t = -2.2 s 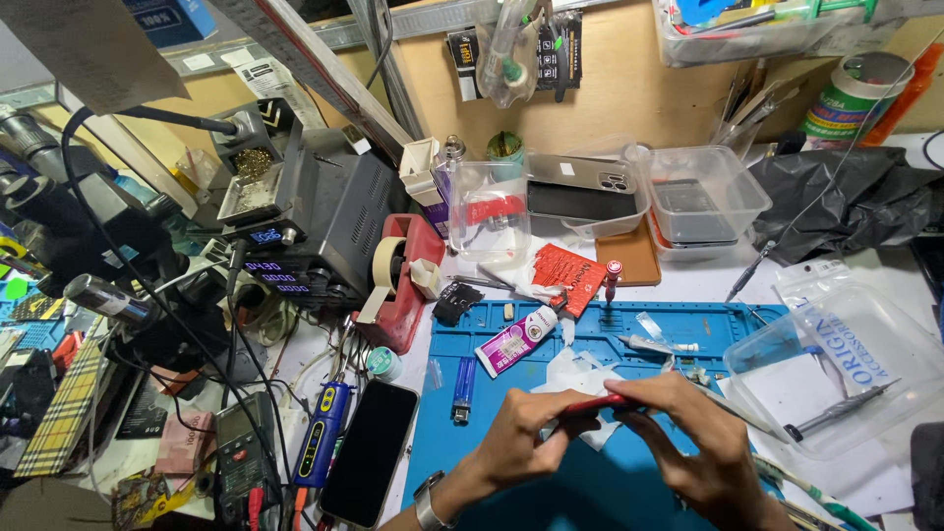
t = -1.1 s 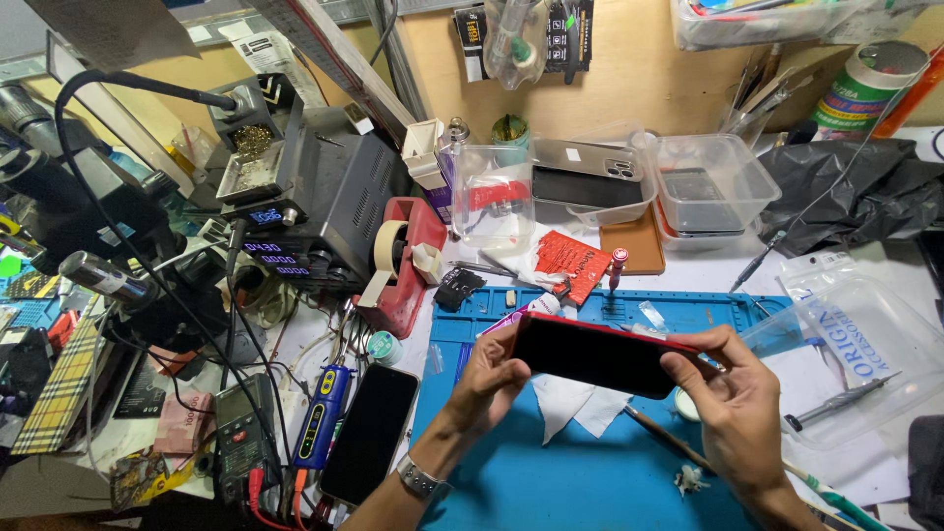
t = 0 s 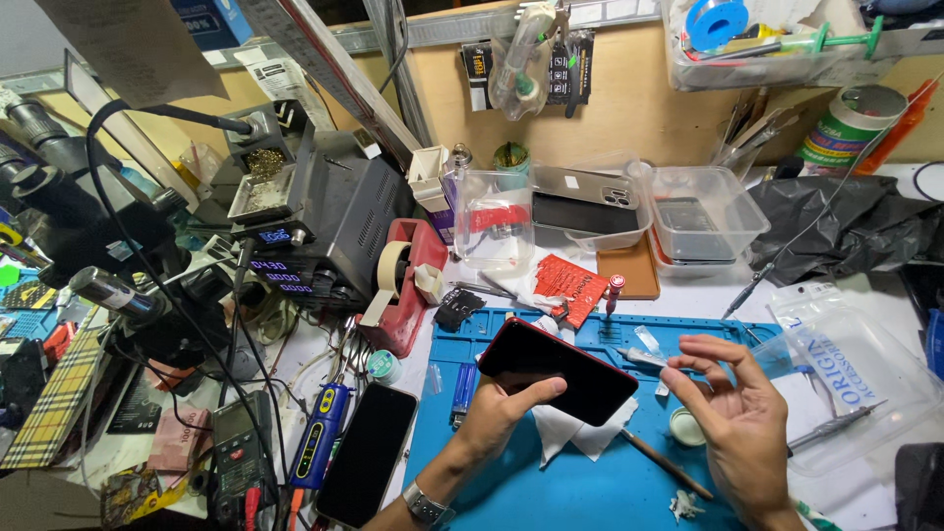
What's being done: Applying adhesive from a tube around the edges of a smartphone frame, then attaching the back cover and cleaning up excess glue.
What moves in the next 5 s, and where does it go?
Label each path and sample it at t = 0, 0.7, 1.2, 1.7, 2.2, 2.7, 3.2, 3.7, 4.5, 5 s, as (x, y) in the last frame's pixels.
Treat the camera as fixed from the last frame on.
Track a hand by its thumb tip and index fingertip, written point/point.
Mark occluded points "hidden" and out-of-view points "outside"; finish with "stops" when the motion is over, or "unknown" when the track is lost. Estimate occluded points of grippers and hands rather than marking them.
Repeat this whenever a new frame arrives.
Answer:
red smartphone: (558, 372) (556, 371) (554, 368) (548, 361) stops
left hand: (561, 391)/(562, 368) (560, 390)/(564, 371) (559, 388)/(560, 366) (553, 379)/(550, 362) stops
right hand: (669, 384)/(685, 353) (697, 396)/(687, 406) (919, 432)/(820, 319) outside outside (696, 379)/(753, 338) (730, 360)/(690, 394) outside/(765, 347) (673, 448)/(835, 348) (725, 393)/(735, 335)

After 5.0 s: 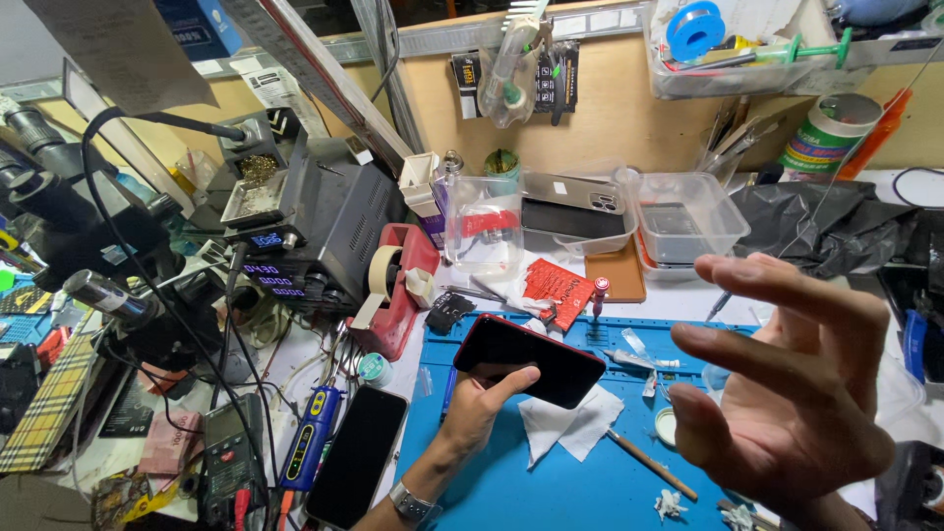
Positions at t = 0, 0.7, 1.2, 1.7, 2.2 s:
red smartphone: (529, 361) (530, 361) (512, 360) (528, 386) (547, 373)
left hand: (535, 380)/(536, 365) (536, 381)/(537, 368) (523, 385)/(514, 355) (555, 417)/(544, 380) (487, 358)/(468, 308)
right hand: (690, 392)/(699, 336) (774, 401)/(727, 405) (629, 307)/(651, 261) (539, 325)/(534, 322) (552, 315)/(549, 321)

